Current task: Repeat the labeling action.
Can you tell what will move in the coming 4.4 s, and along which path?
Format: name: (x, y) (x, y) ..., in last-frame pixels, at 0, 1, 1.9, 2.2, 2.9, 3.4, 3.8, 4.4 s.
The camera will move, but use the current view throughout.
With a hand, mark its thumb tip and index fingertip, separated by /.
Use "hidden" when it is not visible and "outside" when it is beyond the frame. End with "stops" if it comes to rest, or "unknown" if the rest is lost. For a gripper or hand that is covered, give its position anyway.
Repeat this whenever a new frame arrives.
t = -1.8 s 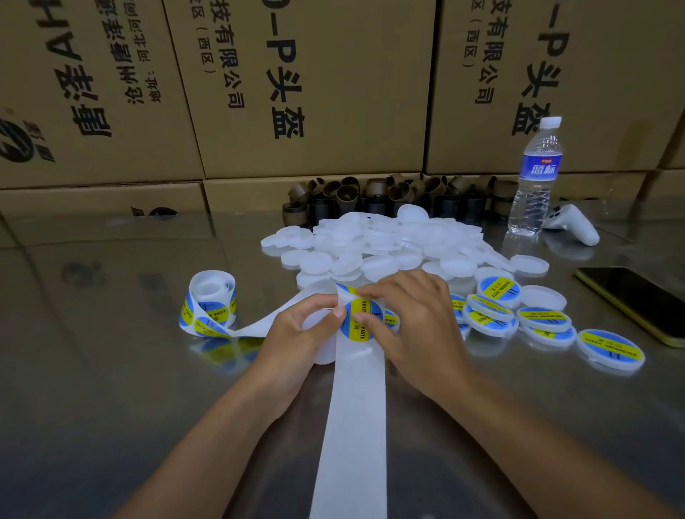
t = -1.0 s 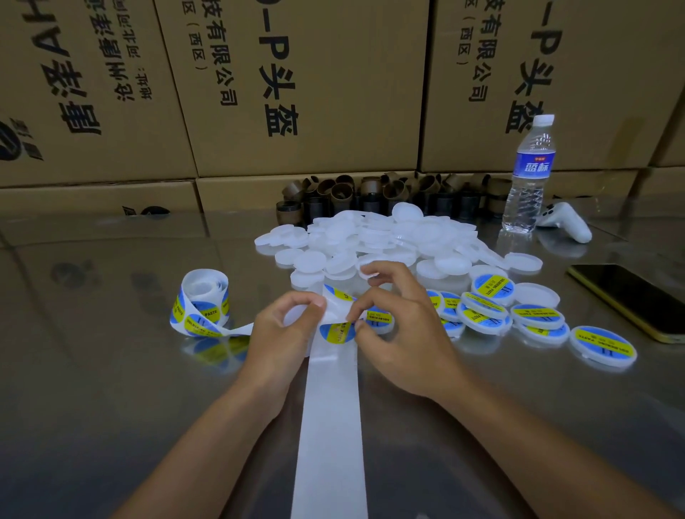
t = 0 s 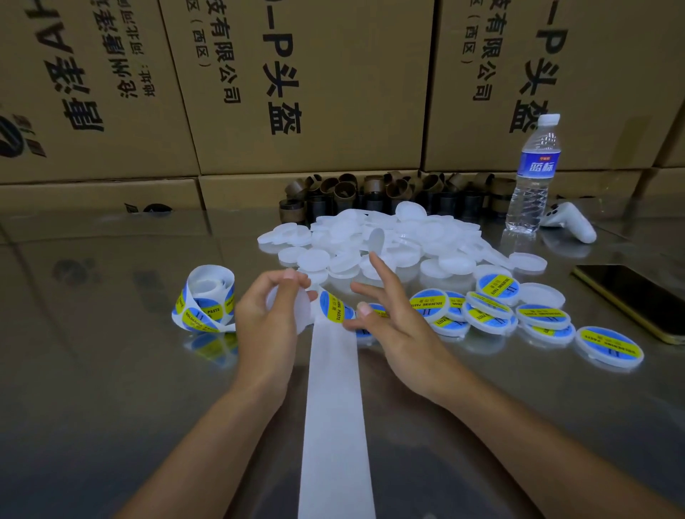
white round lid: (293, 308) (325, 327) (329, 322) (330, 322) (334, 321) (341, 320) (352, 308) (356, 292)
blue and yellow round label: (376, 242) (328, 312) (330, 321) (330, 321) (334, 321) (341, 320) (352, 308) (356, 292)
left hand: (290, 271)/(306, 281) (305, 277)/(344, 293) (308, 273)/(349, 287) (305, 272)/(351, 286) (346, 307)/(355, 284) (337, 297)/(358, 282) (339, 299)/(354, 297) (355, 310)/(353, 288)
right hand: (353, 299)/(366, 247) (341, 309)/(347, 309) (339, 315)/(352, 320) (339, 317)/(352, 325) (343, 316)/(355, 320) (348, 295)/(360, 322) (361, 292)/(356, 303) (360, 288)/(367, 284)

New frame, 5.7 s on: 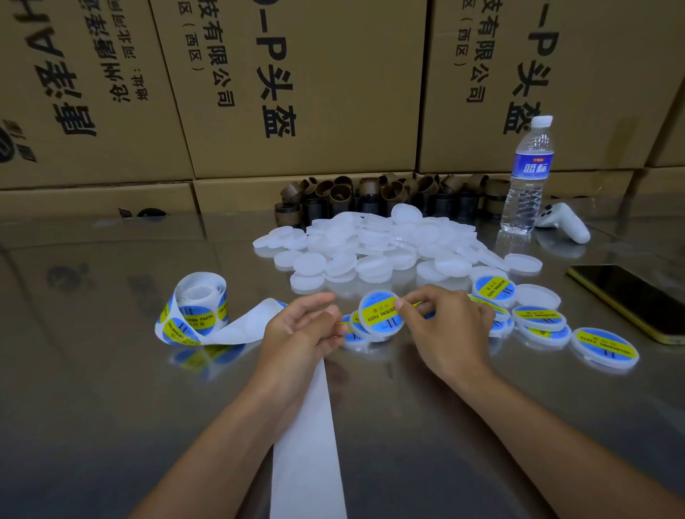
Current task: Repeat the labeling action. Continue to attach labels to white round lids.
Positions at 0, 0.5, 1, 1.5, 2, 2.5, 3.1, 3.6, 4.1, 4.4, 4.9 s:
label roll with white backing strip: (314, 398) (314, 398) (314, 398) (314, 398) (314, 398) (314, 398) (305, 386) (343, 362) (336, 362) stops
white round lid: (380, 314) (368, 327) stops
white round lid: (374, 268) (374, 268) (374, 268) (367, 263) (334, 318) (307, 303) (302, 296) (300, 305) (303, 326) (306, 328) (309, 328)
blue and yellow round label: (380, 312) (368, 324) stops
blue and yellow round label: hidden hidden hidden hidden hidden hidden (314, 340) (349, 298) (340, 307) (342, 312) (347, 313)
left hand: (335, 310)/(338, 295) (338, 311)/(343, 299) (344, 312)/(351, 301) (335, 307)/(341, 295) (293, 273)/(337, 276) (305, 283)/(314, 264) (298, 277)/(304, 257) (295, 286)/(301, 274) (328, 293)/(340, 292) (332, 298)/(342, 293) (337, 291)/(346, 291)
right hand: (396, 293)/(398, 302) (396, 294)/(393, 301) (385, 261)/(377, 249) (379, 248)/(376, 255) (352, 296)/(342, 298) (348, 318)/(343, 316) (312, 334)/(326, 311) (356, 298)/(355, 275) (349, 307)/(344, 281) (347, 295)/(342, 279) (349, 296)/(348, 288)

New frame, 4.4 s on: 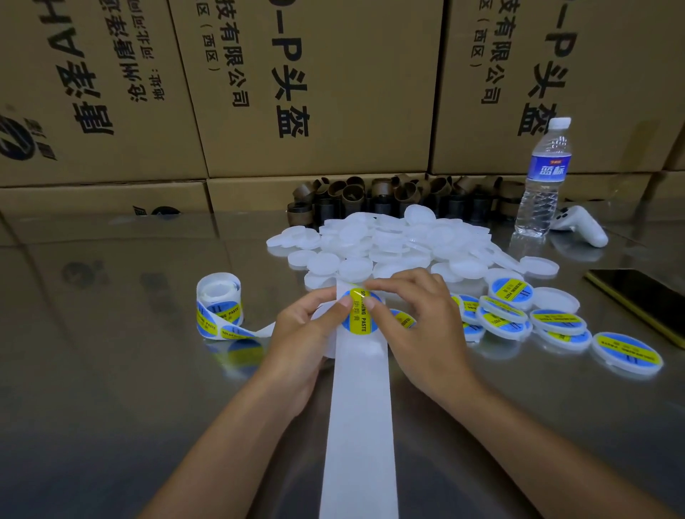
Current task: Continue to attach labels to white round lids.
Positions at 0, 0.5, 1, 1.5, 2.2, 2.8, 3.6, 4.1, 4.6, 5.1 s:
label roll with white backing strip: (361, 364) (362, 366) (359, 365) (359, 363) (362, 385) stops
white round lid: (325, 326) (329, 327) (327, 334) (322, 328) (324, 309) (344, 317) (350, 320) (352, 321) stops
blue and yellow round label: (361, 311) (367, 313) (363, 322) (377, 216) (367, 239) (351, 309) (349, 320) (352, 321) stops
left hand: (351, 297)/(361, 292) (357, 291)/(364, 291) (348, 295)/(356, 299) (343, 294)/(347, 299) (309, 267)/(328, 273) (314, 270)/(354, 282) (324, 272)/(361, 282) (346, 291)/(367, 283) (331, 277)/(367, 285) (350, 292)/(373, 286)
right hand: (366, 295)/(361, 279) (368, 295)/(368, 287) (380, 310)/(373, 308) (387, 281)/(374, 243) (376, 287)/(364, 252) (377, 282)/(362, 311) (352, 312)/(365, 311) (356, 310)/(368, 312) stops

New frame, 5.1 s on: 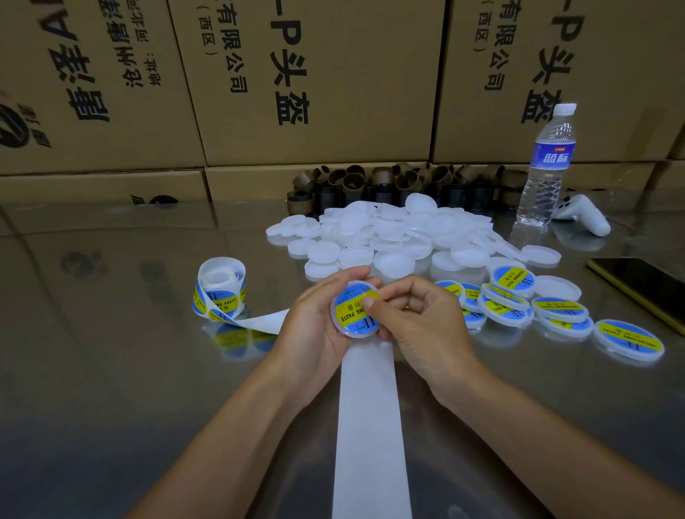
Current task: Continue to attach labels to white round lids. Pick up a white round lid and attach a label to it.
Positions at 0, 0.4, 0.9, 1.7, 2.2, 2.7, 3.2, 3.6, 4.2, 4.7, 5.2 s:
white round lid: (358, 309) (362, 306) (363, 308) (382, 300) (372, 286) (367, 281) (374, 268) (432, 294) (423, 302) stops
white round lid: (394, 263) (394, 263) (394, 263) (394, 263) (394, 263) (394, 263) (394, 263) (394, 263) (394, 263) (388, 264) (382, 254)
blue and yellow round label: (358, 309) (362, 306) (364, 308) (382, 300) (372, 286) (368, 281) (374, 267) (432, 293) (421, 300) stops
left hand: (351, 278)/(374, 272) (368, 296)/(377, 266) (358, 282)/(378, 267) (374, 289)/(388, 288) (365, 286)/(371, 280) (372, 288)/(373, 274) (353, 276)/(367, 266) (333, 279)/(348, 272) (336, 280)/(351, 273) (333, 279)/(348, 271) (329, 273)/(342, 267)
right hand: (361, 297)/(372, 301) (368, 295)/(379, 297) (367, 282)/(368, 296) (381, 270)/(376, 285) (373, 277)/(375, 280) (382, 273)/(389, 272) (384, 275)/(390, 251) (449, 283)/(444, 264) (410, 261)/(404, 245) (393, 274)/(404, 274) (388, 250)/(392, 260)

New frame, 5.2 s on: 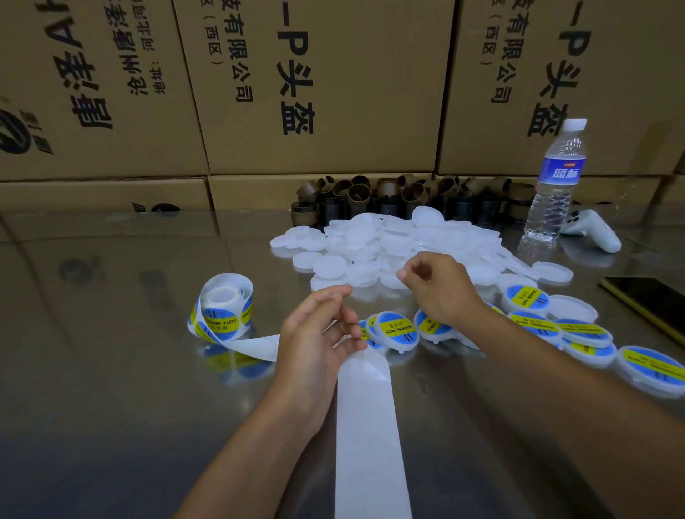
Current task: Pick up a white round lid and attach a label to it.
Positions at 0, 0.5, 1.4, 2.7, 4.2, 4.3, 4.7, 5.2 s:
label roll with white backing strip: (364, 385) (364, 385) (373, 416) (407, 363) hidden hidden (379, 370) (377, 378)
white round lid: (396, 275) (370, 310) (293, 301) (327, 338) hidden hidden (331, 340) (338, 354)
left hand: (340, 294)/(354, 289) (333, 274)/(358, 285) (292, 255)/(303, 256) (353, 281)/(365, 298) unknown
right hand: (398, 268)/(402, 278) (394, 289)/(373, 295) (319, 354)/(333, 368) (387, 284)/(366, 298) unknown

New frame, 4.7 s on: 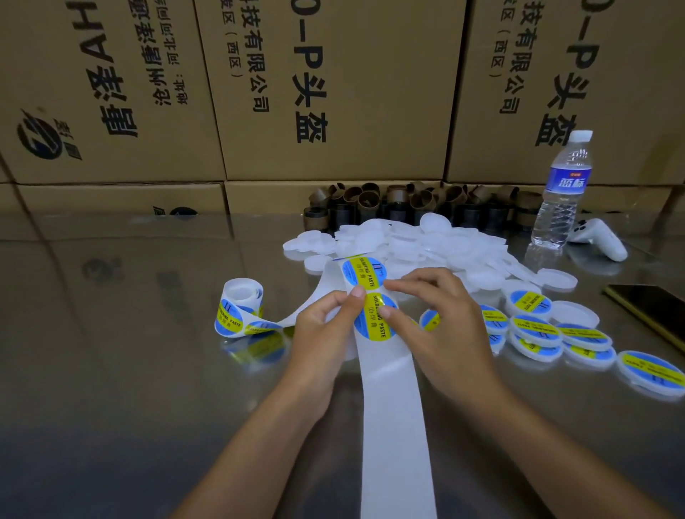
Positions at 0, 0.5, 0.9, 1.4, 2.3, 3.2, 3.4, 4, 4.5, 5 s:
label roll with white backing strip: (385, 364) (385, 374) (382, 378) (385, 371) (391, 370) (388, 415) stops
white round lid: (342, 333) (346, 342) (334, 334) (332, 333) (326, 315) (333, 317) (350, 322) (360, 323) (362, 323) (366, 325)
blue and yellow round label: (376, 317) (377, 322) (373, 335) (393, 285) (384, 283) (382, 292) (372, 307) (360, 323) (363, 323) (366, 324)
left hand: (363, 282)/(378, 301) (366, 291)/(383, 302) (361, 296)/(361, 304) (360, 296)/(358, 307) (372, 316)/(351, 297) (322, 272)/(343, 274) (318, 274)/(361, 279) (325, 272)/(373, 284) (334, 272)/(377, 286) (374, 301)/(386, 285)
right hand: (381, 306)/(382, 280) (382, 313)/(382, 297) (385, 324)/(383, 320) (425, 315)/(415, 299) (414, 297)/(396, 283) (408, 298)/(396, 293) (381, 308)/(385, 305) (365, 315)/(378, 318) (368, 314)/(380, 319) (371, 313)/(382, 318)

